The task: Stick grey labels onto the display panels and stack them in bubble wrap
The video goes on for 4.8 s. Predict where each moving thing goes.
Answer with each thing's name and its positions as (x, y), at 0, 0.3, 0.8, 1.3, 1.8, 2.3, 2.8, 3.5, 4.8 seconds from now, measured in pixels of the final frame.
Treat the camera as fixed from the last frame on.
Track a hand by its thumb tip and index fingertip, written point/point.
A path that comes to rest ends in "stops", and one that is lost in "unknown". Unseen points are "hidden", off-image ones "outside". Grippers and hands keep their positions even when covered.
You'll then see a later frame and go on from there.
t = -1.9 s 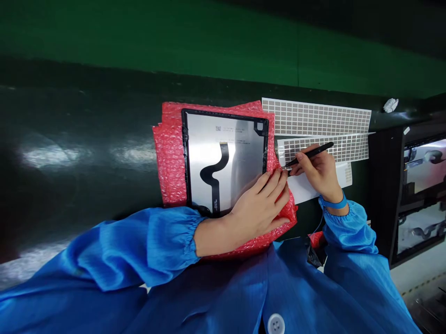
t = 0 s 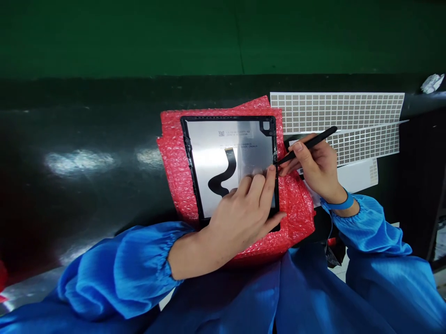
black tweezers: (307, 146) (388, 154) (385, 168) (393, 168) (389, 171) (389, 169) (396, 167) (262, 154) (222, 149)
small grey label: hidden hidden hidden hidden hidden hidden hidden (210, 179) (191, 170)
left hand: (281, 207)/(271, 168) (288, 204)/(274, 169) (337, 227)/(339, 195) (335, 222)/(333, 188) (334, 222)/(332, 189) (333, 221)/(333, 189) (334, 222)/(334, 188) (242, 212)/(249, 178) (247, 215)/(250, 186)
right hand: (296, 140)/(292, 148) (385, 147)/(367, 152) (390, 161)/(369, 161) (385, 166)/(372, 167) (382, 166)/(370, 170) (382, 165)/(371, 168) (390, 162)/(376, 166) (226, 147)/(253, 155) (195, 145)/(215, 152)

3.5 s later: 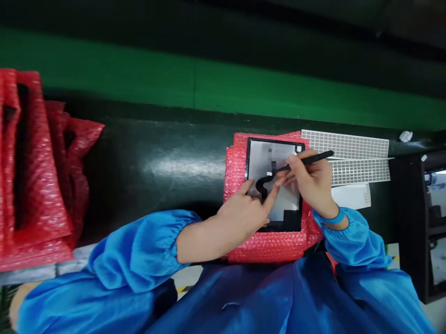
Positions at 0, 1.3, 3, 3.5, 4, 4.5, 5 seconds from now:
black tweezers: (305, 161) (274, 158) (335, 157) (332, 163) (363, 166) hidden hidden
red bubble wrap bag: (272, 197) (272, 197) outside outside hidden hidden hidden
small grey label: (269, 173) (248, 170) hidden hidden hidden hidden hidden
right hand: (290, 154)/(294, 163) (259, 154)/(265, 161) (331, 153)/(327, 155) (337, 156)/(325, 159) (372, 160)/(347, 159) (433, 212)/(443, 210) (414, 213)/(437, 206)

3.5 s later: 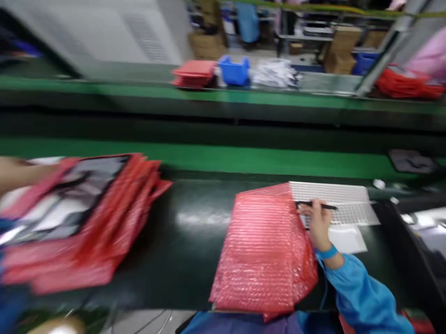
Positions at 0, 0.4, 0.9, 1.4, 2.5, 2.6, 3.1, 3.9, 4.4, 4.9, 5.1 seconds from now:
display panel with flex cable: (429, 227) (429, 227) (438, 234) (444, 234) (310, 229) (276, 231) (265, 227) (264, 215) stops
black tweezers: (316, 205) (337, 206) hidden hidden (386, 302) (336, 279) (338, 227) (319, 200) (319, 199) (313, 202) (305, 207)
red bubble wrap bag: (258, 249) (258, 249) (258, 249) (258, 249) (253, 238) (258, 239) (257, 235) stops
right hand: (315, 199)/(311, 203) (337, 201)/(326, 201) (441, 260)/outside (432, 266)/outside (351, 281)/(338, 275) (312, 273)/(302, 273) (328, 231)/(317, 219) (311, 199)/(313, 201) (310, 198)/(313, 201) (307, 199)/(309, 204) (298, 203)/(302, 208)

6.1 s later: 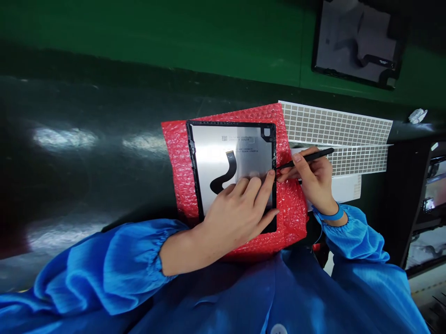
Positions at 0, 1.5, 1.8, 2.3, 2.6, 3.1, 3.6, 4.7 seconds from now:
display panel with flex cable: (233, 174) (233, 174) (233, 174) (233, 174) (233, 174) (233, 174) (233, 174) (239, 186)
black tweezers: (307, 158) (377, 186) (375, 186) (416, 191) (301, 169) (232, 148) (230, 148) (308, 153)
red bubble wrap bag: (230, 187) (230, 187) (230, 187) (230, 187) (230, 187) (230, 187) (230, 187) (240, 196)
small grey label: hidden hidden hidden hidden (259, 179) (209, 165) (210, 166) (205, 163)
left hand: (275, 206)/(272, 172) (325, 226)/(329, 196) (324, 227)/(330, 198) (331, 250)/(325, 221) (260, 233)/(258, 189) (251, 230)/(253, 190) (243, 241)/(249, 192) (193, 173)/(183, 178)
right hand: (292, 154)/(296, 161) (365, 183)/(361, 185) (364, 182)/(360, 185) (413, 182)/(399, 191) (287, 161)/(290, 167) (207, 142)/(225, 151) (208, 142)/(223, 149) (297, 146)/(299, 150)

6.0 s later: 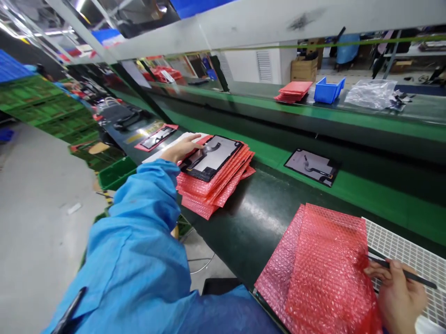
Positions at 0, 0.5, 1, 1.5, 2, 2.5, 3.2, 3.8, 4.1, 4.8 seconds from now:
display panel with flex cable: (211, 157) (224, 162) (224, 162) (224, 162) hidden hidden hidden hidden hidden hidden
display panel with flex cable: (311, 167) (311, 167) (323, 205) (340, 264) (335, 255) (327, 249) stops
black tweezers: (403, 273) (399, 272) (399, 274) outside (403, 265) (402, 263) (392, 265) (385, 261) (383, 261) outside
red bubble wrap bag: (211, 164) (219, 169) (219, 169) (219, 169) hidden hidden hidden hidden hidden hidden
left hand: (208, 141)/(205, 139) (279, 149)/(271, 149) unknown
right hand: (388, 262)/(388, 263) (388, 260)/(385, 263) (395, 261)/(389, 265) outside/(438, 275) (392, 254)/(390, 261) (389, 253)/(389, 259) (385, 253)/(381, 261) (374, 249)/(372, 257) (373, 249)/(371, 257) outside

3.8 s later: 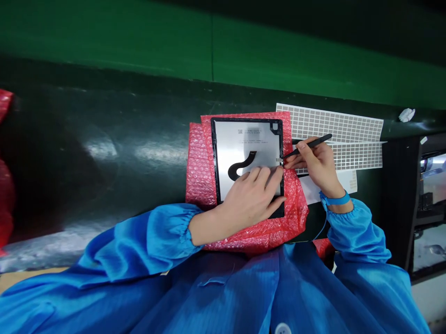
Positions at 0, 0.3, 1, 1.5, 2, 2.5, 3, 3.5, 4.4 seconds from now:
black tweezers: (308, 147) (307, 147) (376, 176) (371, 188) (364, 189) (365, 188) (388, 185) (252, 137) (249, 138)
small white label sheet: (322, 186) (322, 186) (322, 186) (313, 184) (317, 186) (327, 187) stops
small grey label: hidden hidden hidden hidden hidden hidden (352, 186) (219, 153) (220, 154)
left hand: (283, 195)/(279, 168) (285, 193)/(280, 162) (304, 197)/(298, 175) (318, 226)/(324, 196) (317, 228)/(323, 195) (317, 227)/(323, 195) (332, 243)/(333, 205) (258, 214)/(257, 174) (253, 219)/(257, 180)
right hand: (297, 140)/(298, 147) (296, 141)/(297, 148) (375, 168)/(367, 173) (363, 182)/(358, 185) (354, 185)/(351, 188) (356, 183)/(353, 186) (384, 177)/(375, 182) (231, 132)/(245, 141) (231, 134)/(241, 142)

